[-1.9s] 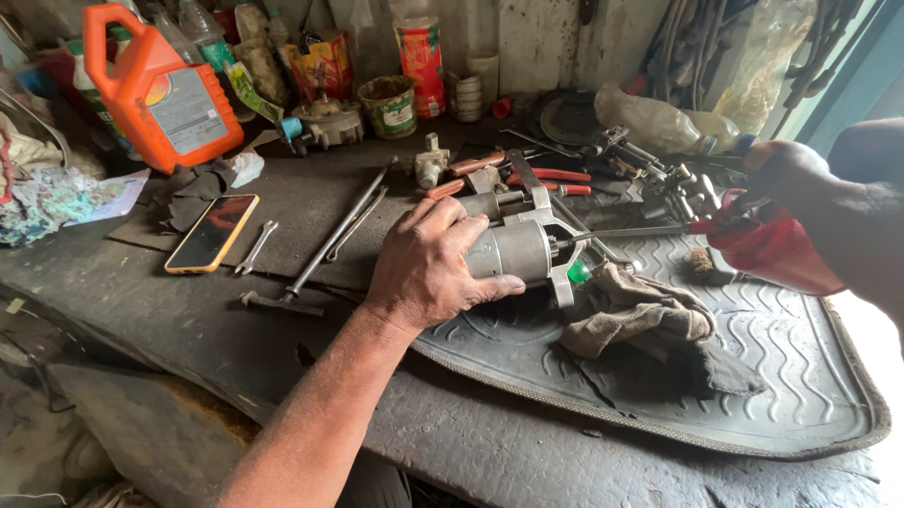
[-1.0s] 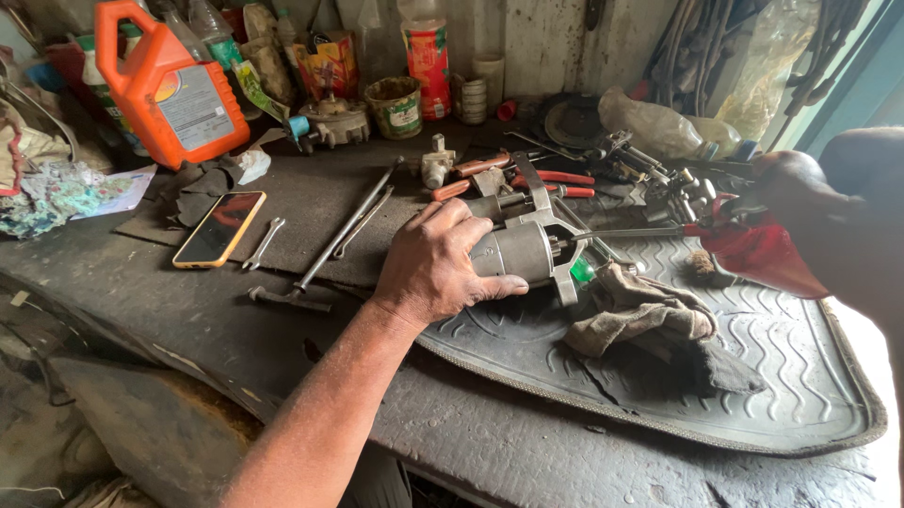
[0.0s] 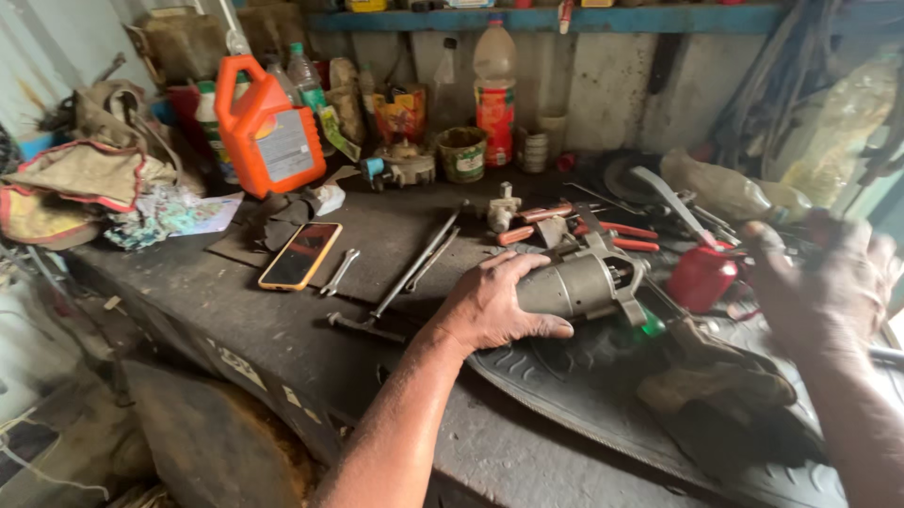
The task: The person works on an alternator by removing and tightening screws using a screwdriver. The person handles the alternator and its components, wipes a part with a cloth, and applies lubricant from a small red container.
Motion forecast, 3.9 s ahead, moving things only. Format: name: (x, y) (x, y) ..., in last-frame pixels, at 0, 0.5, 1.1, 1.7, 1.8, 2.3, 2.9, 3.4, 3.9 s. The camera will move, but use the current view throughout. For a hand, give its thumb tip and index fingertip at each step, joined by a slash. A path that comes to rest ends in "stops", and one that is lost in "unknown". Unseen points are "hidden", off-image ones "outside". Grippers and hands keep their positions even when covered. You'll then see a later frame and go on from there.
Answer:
grey metal starter motor (alternator): (572, 284) (567, 283) (605, 242) (594, 254) (587, 250) (583, 240) (598, 243) (597, 268) (601, 240)
left hand: (567, 338)/(540, 259) (537, 342)/(516, 258) (659, 194)/(623, 161) (662, 159)/(591, 175) (673, 143)/(607, 157) (648, 116)/(610, 142) (670, 146)/(614, 168) (701, 138)/(637, 140) (676, 148)/(614, 164)
right hand: (754, 234)/(801, 235) (597, 334)/(610, 221) (595, 290)/(644, 245) (589, 291)/(624, 254) (574, 288)/(622, 253) (572, 269)/(624, 245) (568, 274)/(614, 255) (561, 293)/(608, 240) (579, 267)/(628, 234)

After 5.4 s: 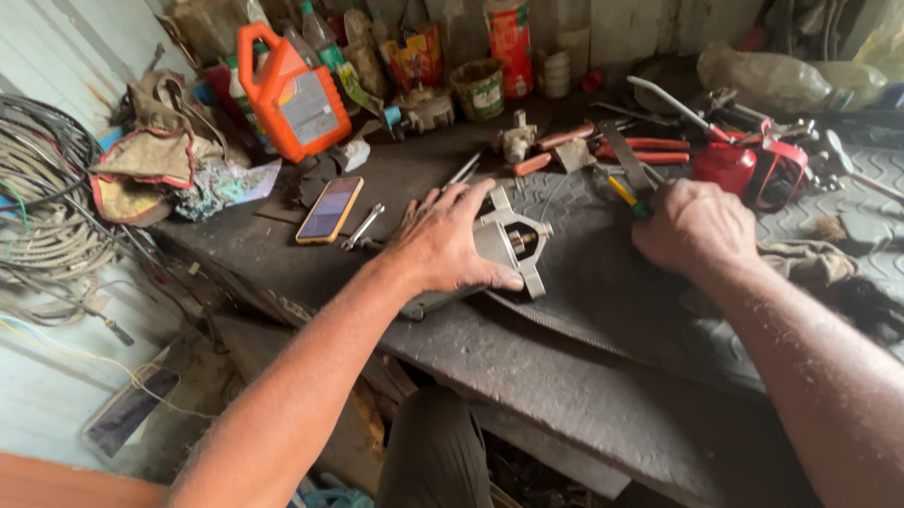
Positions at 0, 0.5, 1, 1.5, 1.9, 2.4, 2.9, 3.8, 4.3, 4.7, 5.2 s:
grey metal starter motor (alternator): (490, 254) (492, 250) (493, 246) (494, 246) (495, 245) (499, 235) (498, 243) (511, 220) stops
green-handled screwdriver: (638, 206) (689, 155) (639, 120) (586, 159) (587, 131) (587, 211) (624, 288) (685, 262) (702, 147) (672, 247) (684, 203)
left hand: (513, 287)/(484, 177) (516, 288)/(483, 177) (520, 291)/(483, 182) (524, 284)/(480, 180) (524, 290)/(482, 185) (526, 276)/(495, 173) (514, 280)/(491, 192) (526, 241)/(530, 185) (533, 236)/(529, 190) (533, 237)/(535, 172) (533, 239)/(531, 194)
right hand: (648, 220)/(657, 207) (693, 107)/(713, 86) (617, 131)/(605, 179) (552, 125)/(541, 170) (560, 97)/(546, 161) (536, 187)/(538, 235) (552, 275)/(557, 250) (679, 250)/(668, 194) (644, 178)/(602, 188) (621, 252)/(614, 222) (626, 221)/(583, 220)

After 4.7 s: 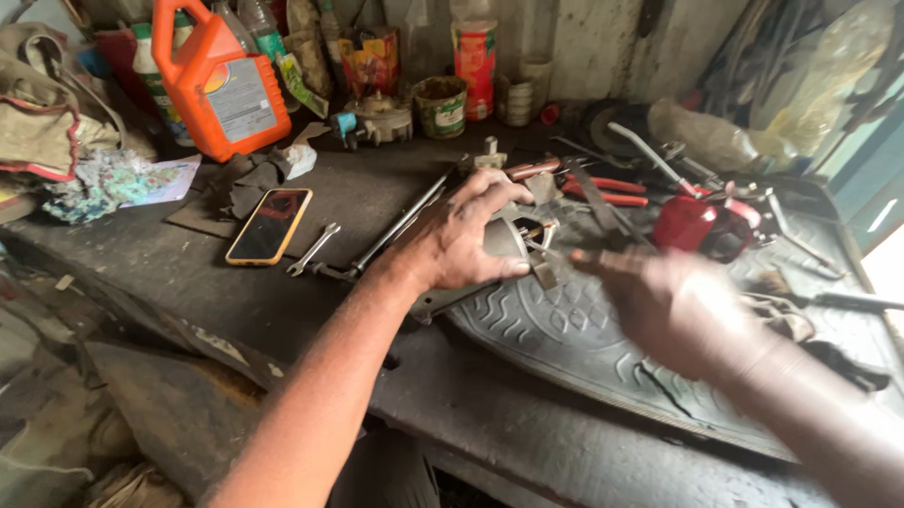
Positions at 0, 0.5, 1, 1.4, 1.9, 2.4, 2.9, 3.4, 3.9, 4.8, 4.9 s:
green-handled screwdriver: (664, 289) (679, 247) (670, 212) (691, 270) (653, 293) (641, 323) (658, 309) (672, 260) (668, 230) (677, 283) (679, 243)
left hand: (524, 271)/(529, 202) (524, 273)/(520, 223) (523, 270)/(520, 230) (526, 270)/(523, 230) (522, 263)/(521, 222) (525, 268)/(526, 223) (527, 266)/(519, 223) stops
right hand: (615, 292)/(602, 259) (623, 262)/(572, 254) (601, 232)/(582, 241) (638, 261)/(584, 252) (622, 272)/(574, 251) (582, 291)/(545, 247) (609, 283)/(568, 262) (608, 264)/(577, 260) (591, 239)/(555, 236) (611, 267)/(570, 255) (611, 242)/(564, 241)

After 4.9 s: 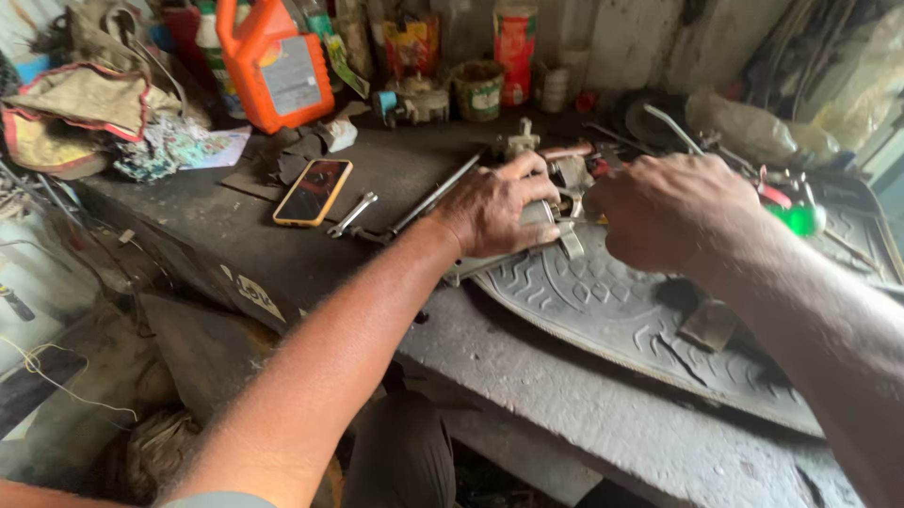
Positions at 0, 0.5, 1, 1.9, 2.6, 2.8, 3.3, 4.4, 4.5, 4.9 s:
grey metal starter motor (alternator): (534, 217) (536, 218) (534, 219) (532, 210) (506, 248) (502, 225) (528, 146) (591, 208) stops
green-handled screwdriver: (706, 219) (658, 288) (678, 270) (693, 266) (713, 261) (710, 249) (707, 246) (674, 253) (682, 263) (678, 265)
left hand: (554, 237)/(548, 202) (554, 235)/(554, 196) (553, 238)/(547, 195) (565, 226)/(560, 172) (575, 247)/(557, 228) (572, 173)/(537, 156) (443, 89)/(432, 99) (535, 251)/(503, 214) (520, 203)/(484, 163) (553, 150)/(520, 167)
right hand: (639, 216)/(594, 216) (609, 269)/(586, 235) (636, 249)/(615, 225) (655, 250)/(648, 218) (673, 236)/(662, 209) (671, 223)/(670, 201) (676, 208)/(684, 187) (646, 213)/(645, 187) (648, 219)/(649, 191) (650, 230)/(647, 207)

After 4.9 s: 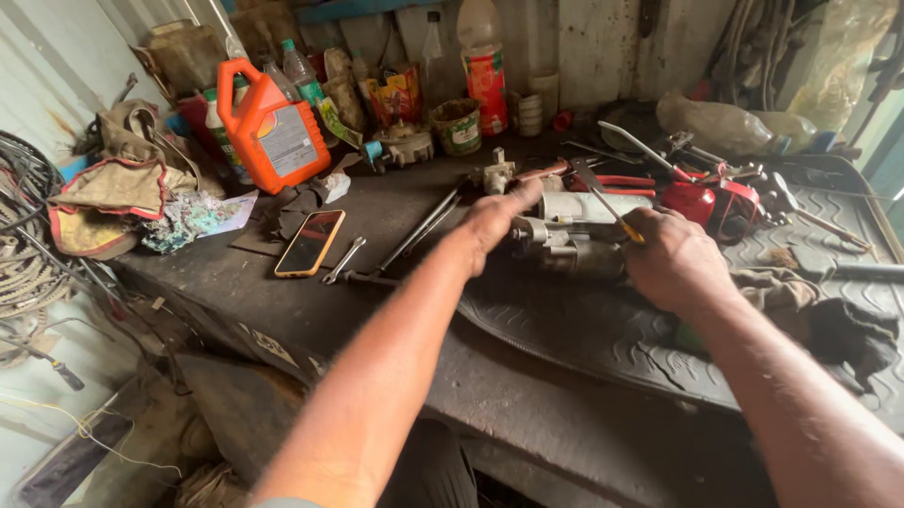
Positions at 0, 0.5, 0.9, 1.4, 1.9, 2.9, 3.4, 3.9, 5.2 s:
grey metal starter motor (alternator): (576, 229) (552, 249) (574, 231) (587, 238) (542, 229) (538, 232) (534, 231) (536, 233) (546, 235)
green-handled screwdriver: (664, 275) (682, 259) (723, 271) (690, 240) (705, 274) (675, 244) (685, 253) (654, 209) (683, 276)
left hand: (530, 180)/(508, 197) (522, 272)/(480, 241) (521, 223)/(497, 170) (567, 228)/(554, 213) (492, 223)/(495, 226) (506, 245)/(496, 234) (498, 241)/(492, 239) (506, 248)/(497, 235) (511, 248)/(497, 226)
right hand: (631, 245)/(627, 222) (621, 239)/(621, 218) (641, 241)/(637, 222) (648, 213)/(631, 184) (593, 276)/(598, 263) (596, 250)/(614, 268) (596, 267)/(593, 270) (581, 246)/(581, 250) (590, 262)/(597, 283)

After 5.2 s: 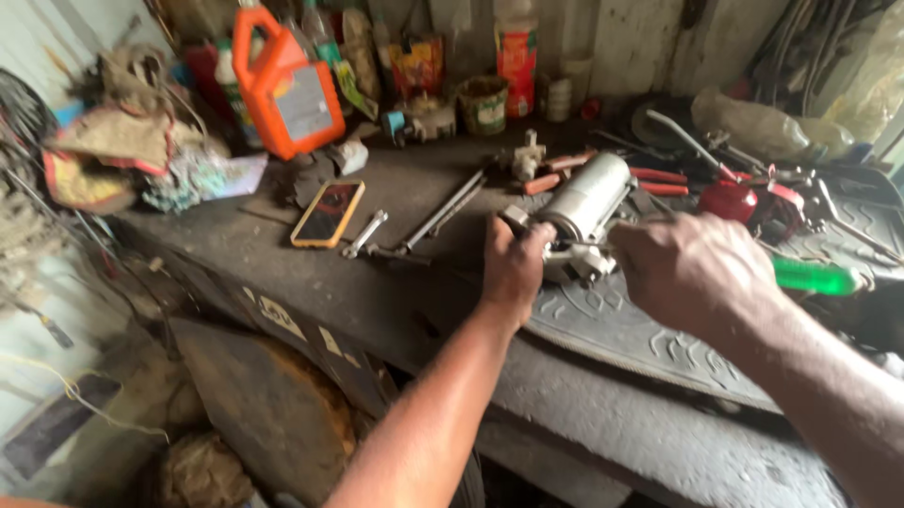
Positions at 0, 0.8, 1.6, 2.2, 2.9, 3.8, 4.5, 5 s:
grey metal starter motor (alternator): (581, 214) (570, 207) (567, 206) (573, 216) (571, 217) (583, 208) (566, 211) (559, 218)
green-handled screwdriver: (734, 265) (710, 184) (712, 162) (736, 219) (724, 274) (713, 294) (720, 301) hidden
left hand: (543, 225)/(526, 201) (539, 220)/(523, 204) (533, 220)/(521, 205) (533, 219)/(523, 204) (560, 229)/(528, 207) (550, 222)/(532, 205) (521, 214)/(512, 212) (514, 215)/(508, 221)
right hand: (634, 244)/(637, 266) (619, 215)/(622, 230) (625, 204)/(607, 215) (636, 232)/(627, 240) (622, 248)/(635, 273) (619, 263)/(615, 252) (666, 220)/(672, 225) (519, 194)/(521, 175)

